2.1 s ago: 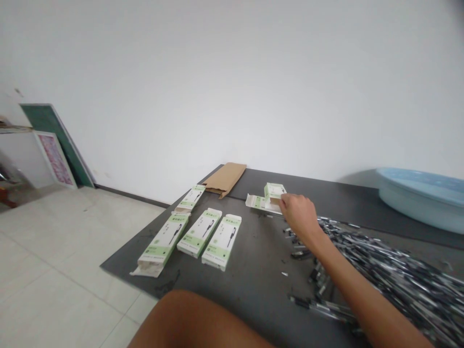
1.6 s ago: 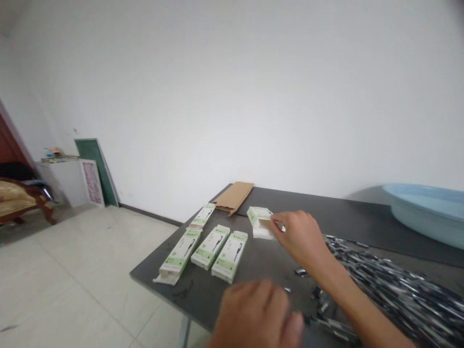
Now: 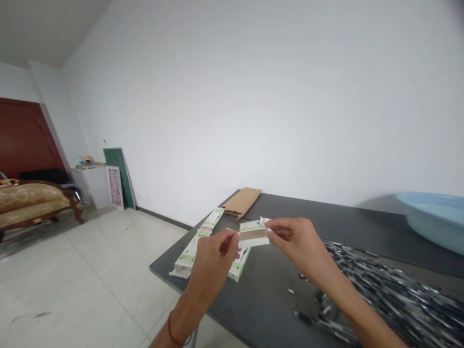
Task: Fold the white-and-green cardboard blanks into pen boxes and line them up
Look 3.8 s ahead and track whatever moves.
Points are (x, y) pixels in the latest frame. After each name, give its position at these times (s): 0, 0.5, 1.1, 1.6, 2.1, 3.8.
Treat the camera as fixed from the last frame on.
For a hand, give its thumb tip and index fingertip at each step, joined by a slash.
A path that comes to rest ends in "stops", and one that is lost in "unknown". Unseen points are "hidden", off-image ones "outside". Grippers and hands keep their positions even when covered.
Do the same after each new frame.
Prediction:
white-and-green cardboard pen box: (253, 232) (253, 234) (249, 234) (247, 236) (256, 251) (270, 237)
left hand: (239, 235)/(242, 243) (239, 233)/(242, 241) (234, 235)/(236, 242) (226, 261)/(232, 248) (241, 266)/(244, 268) outside
right hand: (267, 233)/(261, 229) (266, 232)/(261, 232) (268, 237)/(257, 230) (272, 248)/(246, 232) (275, 247)/(253, 237) (246, 267)/(261, 273)

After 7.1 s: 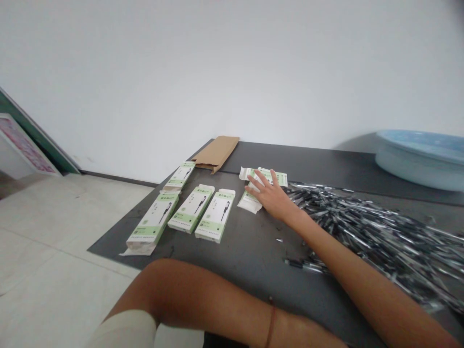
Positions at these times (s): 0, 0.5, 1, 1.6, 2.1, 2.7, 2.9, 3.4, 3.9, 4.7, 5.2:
white-and-green cardboard pen box: (254, 192) (254, 192) (263, 173) (273, 229) (280, 253) (287, 283) (288, 287) (281, 277) hidden (271, 290) (263, 277)
right hand: (261, 194)/(245, 188) (260, 194)/(243, 187) (281, 178)/(257, 168) (298, 248)/(275, 194) (336, 266)/(326, 270) (351, 266)/(377, 309) (352, 264)/(360, 304) (374, 286)/(377, 333) unknown

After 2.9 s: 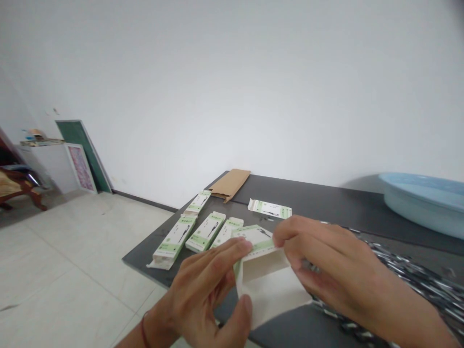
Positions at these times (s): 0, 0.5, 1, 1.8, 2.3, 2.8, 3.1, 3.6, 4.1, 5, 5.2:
white-and-green cardboard pen box: (260, 259) (257, 255) (253, 252) (251, 254) (250, 254) (252, 254) (254, 255) (254, 256) (251, 249) (245, 244) (244, 245)
left hand: (234, 288)/(250, 248) (220, 282)/(238, 250) (215, 280)/(239, 258) (226, 279)/(218, 288) (216, 274)/(220, 284) (215, 275)/(224, 283) (219, 268)/(235, 268) (220, 264)/(234, 257) (232, 264)/(232, 259) (224, 268)/(241, 267) (222, 269)/(239, 273)
right hand: (295, 258)/(293, 274) (297, 263)/(294, 282) (289, 277)/(286, 286) (291, 272)/(283, 293) (290, 279)/(275, 290) (297, 276)/(285, 295) (294, 276)/(285, 289) (293, 275)/(284, 285) (280, 255)/(265, 243) (283, 266)/(265, 251) (281, 266)/(262, 254)

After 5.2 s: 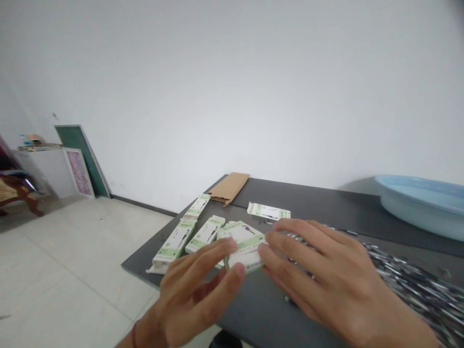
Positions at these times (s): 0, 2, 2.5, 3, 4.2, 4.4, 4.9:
white-and-green cardboard pen box: (244, 246) (228, 242) (221, 251) (207, 286) (232, 241) (233, 241) (232, 237)
left hand: (223, 270)/(239, 274) (220, 268)/(242, 266) (208, 283)/(217, 260) (175, 318)/(215, 264) (231, 272)/(232, 259) (233, 271)/(232, 256) (232, 267)/(235, 254)
right hand: (279, 266)/(261, 256) (268, 280)/(247, 271) (263, 275)/(250, 278) (250, 302)/(229, 290) (260, 272)/(240, 264) (260, 270)/(240, 259) (263, 272)/(240, 260)

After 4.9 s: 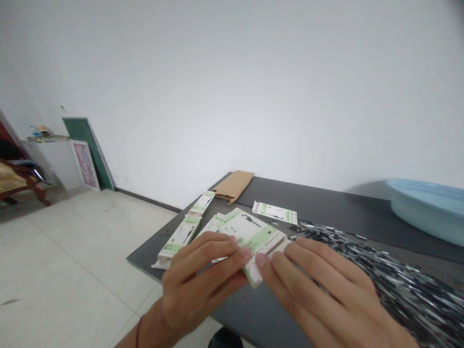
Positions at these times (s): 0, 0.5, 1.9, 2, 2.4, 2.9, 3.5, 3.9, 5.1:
white-and-green cardboard pen box: (249, 240) (246, 240) (240, 237) (239, 237) (241, 238) (238, 238) (241, 235) (261, 223) (255, 289)
left hand: (248, 271)/(252, 259) (249, 272)/(250, 260) (244, 265)/(247, 256) (243, 264)/(248, 256) (241, 263)/(246, 254) (235, 258)/(243, 249) (236, 256)/(246, 249) (244, 270)/(247, 244) (236, 265)/(241, 242)

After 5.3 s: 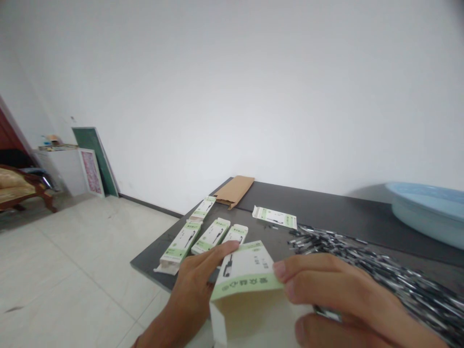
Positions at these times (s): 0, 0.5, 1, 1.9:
white-and-green cardboard pen box: (250, 288) (249, 286) (249, 284) (267, 250)

